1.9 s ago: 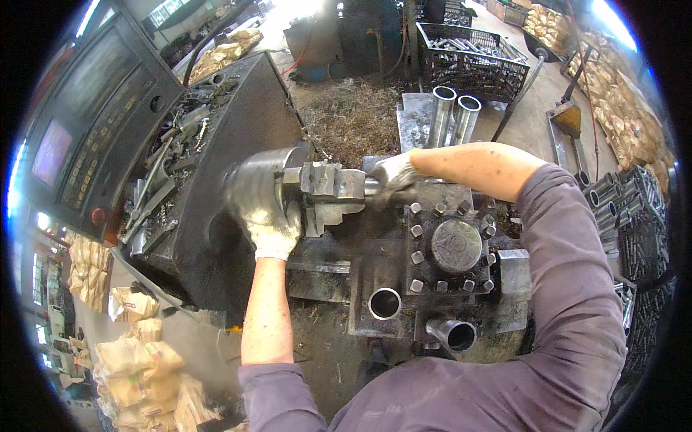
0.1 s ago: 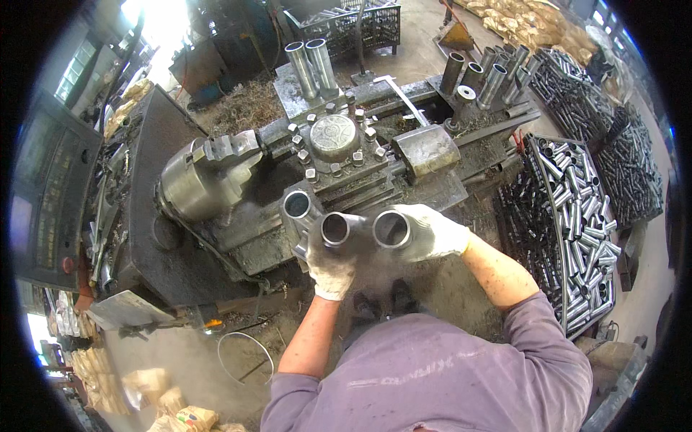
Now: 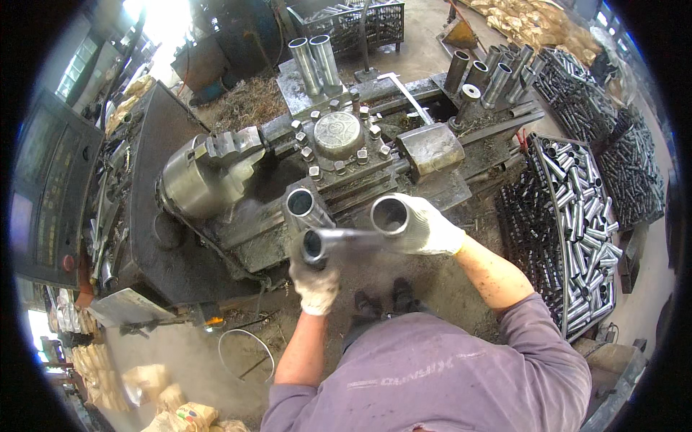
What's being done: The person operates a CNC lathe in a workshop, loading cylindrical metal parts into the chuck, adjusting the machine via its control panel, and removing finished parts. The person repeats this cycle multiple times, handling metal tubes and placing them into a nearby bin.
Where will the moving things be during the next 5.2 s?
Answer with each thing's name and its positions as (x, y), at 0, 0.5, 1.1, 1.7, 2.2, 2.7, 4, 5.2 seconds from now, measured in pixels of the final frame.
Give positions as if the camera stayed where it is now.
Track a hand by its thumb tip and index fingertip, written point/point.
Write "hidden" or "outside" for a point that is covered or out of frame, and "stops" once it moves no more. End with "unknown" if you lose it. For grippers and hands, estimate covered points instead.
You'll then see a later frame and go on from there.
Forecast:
shiny steel tube with a wide end: (393, 217) (375, 218) (375, 218) (375, 218) (375, 218) (375, 218) (375, 218) (496, 195)
shiny steel tube with a wide end: (339, 244) (290, 287) (275, 259) (289, 117) (291, 139) (292, 140) (256, 135) hidden
left hand: (338, 247)/(310, 232) (239, 277)/(264, 259) (224, 265)/(253, 239) (269, 283)/(267, 280) (273, 329)/(275, 328) (242, 332)/(247, 329) (228, 328)/(224, 330) (459, 165)/(482, 184)
right hand: (384, 246)/(376, 209) (364, 283)/(359, 261) (290, 293)/(303, 283) (302, 98)/(299, 93) (314, 142)/(302, 128) (314, 145)/(307, 136) (290, 101)/(279, 82) (484, 248)/(496, 188)

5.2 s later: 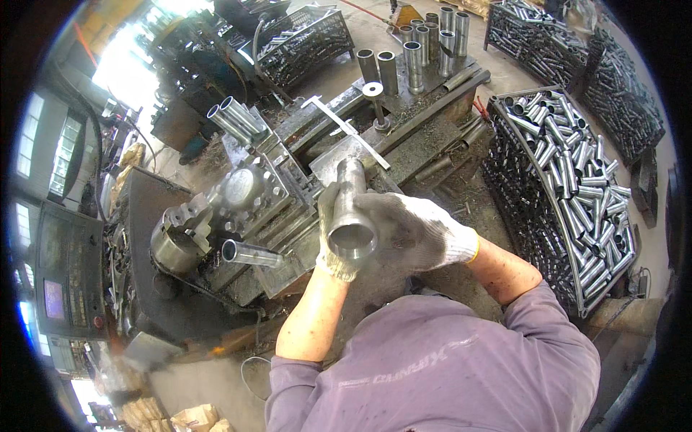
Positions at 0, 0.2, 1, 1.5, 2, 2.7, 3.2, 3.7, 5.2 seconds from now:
left hand: (331, 186)/(370, 192) (331, 182)/(368, 188) (313, 194)/(343, 192) stops

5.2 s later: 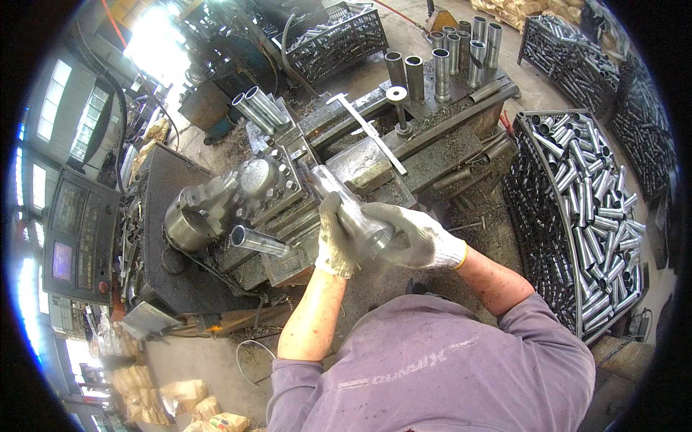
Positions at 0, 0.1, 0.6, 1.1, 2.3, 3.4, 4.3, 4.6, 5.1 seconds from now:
shiny steel tube with a wide end: (349, 207) (349, 208) (348, 207) (301, 238) (294, 234) stops
left hand: (329, 193)/(355, 195) (329, 193)/(354, 194) (329, 194)/(357, 194) (324, 243)/(315, 236) (227, 343)/(235, 340) (227, 336)/(232, 336) (220, 337)/(224, 336) stops
right hand: (384, 250)/(368, 205) (384, 251)/(368, 204) (382, 251)/(368, 205) (387, 247)/(366, 217) (256, 165)/(256, 156) (258, 164)/(257, 155) (250, 166)/(254, 159) stops

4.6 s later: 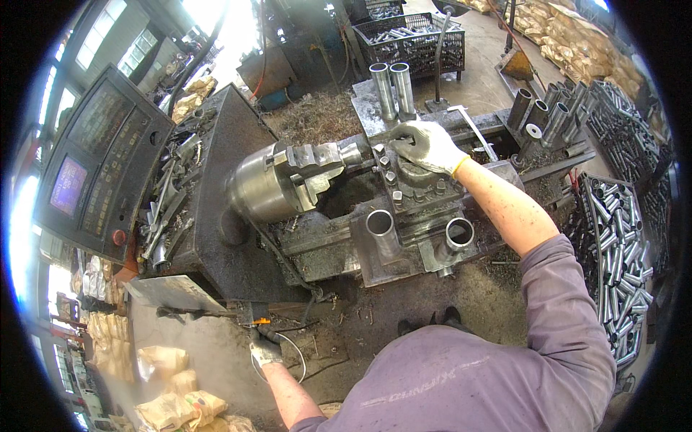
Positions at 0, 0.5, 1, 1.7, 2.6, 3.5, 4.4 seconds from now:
shiny steel tube with a wide end: (455, 238) (455, 238) (455, 238) (455, 238) (455, 238) (454, 235) outside
left hand: (249, 326)/(257, 325) (249, 327)/(256, 328) (256, 334)/(268, 330) (153, 199)/(141, 206) (154, 208)/(139, 212) (389, 387)/(385, 390) outside
right hand: (393, 145)/(393, 139) (393, 145)/(393, 139) (400, 144)/(399, 133) (400, 143)/(399, 134) (392, 143)/(394, 133) (474, 249)/(463, 207) outside

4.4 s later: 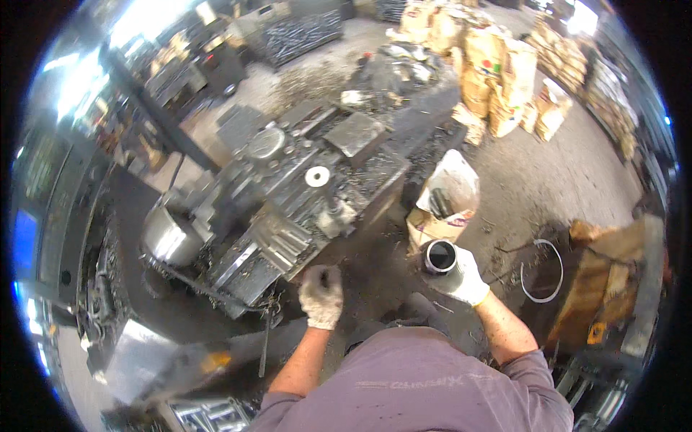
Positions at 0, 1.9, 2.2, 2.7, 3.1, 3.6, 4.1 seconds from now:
shiny steel tube with a wide end: (439, 260) (189, 200) (231, 160) (231, 179) (227, 180) (220, 179) (220, 179)
left hand: (334, 269)/(328, 270) (160, 231)/(170, 199) (183, 172)/(175, 170) (247, 320)/(247, 318) (234, 391)/(237, 377) (235, 382)/(236, 378) (119, 255)/(103, 245)
right hand: (422, 274)/(426, 254) (234, 218)/(203, 182) (245, 152)/(238, 148) (252, 188)/(243, 180) (249, 182)/(242, 176) (232, 172)/(219, 163) (338, 203)/(322, 180)

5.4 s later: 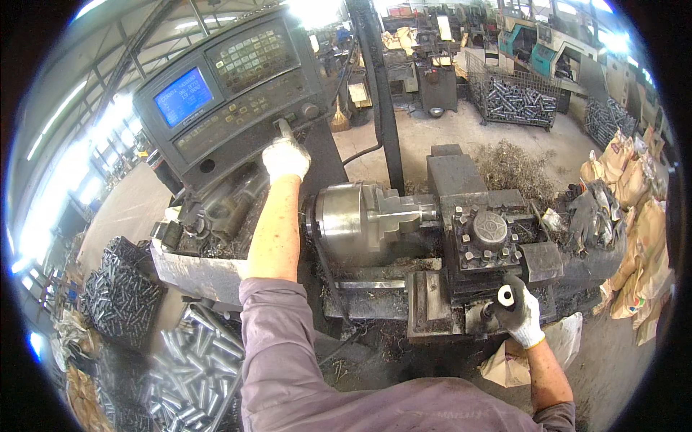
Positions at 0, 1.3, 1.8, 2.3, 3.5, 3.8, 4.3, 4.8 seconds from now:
left hand: (295, 148)/(278, 121) (252, 129)/(240, 124) (263, 121)/(255, 112) (270, 107)/(259, 98) (269, 116)/(255, 103) (246, 135)/(233, 129) (272, 113)/(263, 99) (240, 120)/(226, 118)

